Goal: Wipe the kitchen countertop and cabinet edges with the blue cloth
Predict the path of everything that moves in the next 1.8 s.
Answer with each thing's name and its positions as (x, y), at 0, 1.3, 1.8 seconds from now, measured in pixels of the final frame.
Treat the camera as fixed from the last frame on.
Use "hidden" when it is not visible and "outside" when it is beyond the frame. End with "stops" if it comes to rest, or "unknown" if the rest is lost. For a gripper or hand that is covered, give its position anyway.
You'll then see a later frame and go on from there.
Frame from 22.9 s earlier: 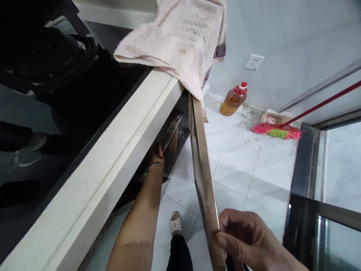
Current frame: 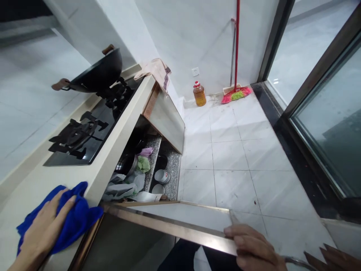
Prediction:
blue cloth: (59, 218) (64, 226) hidden
gray cabinet door with copper trim: (176, 221) hidden (166, 231)

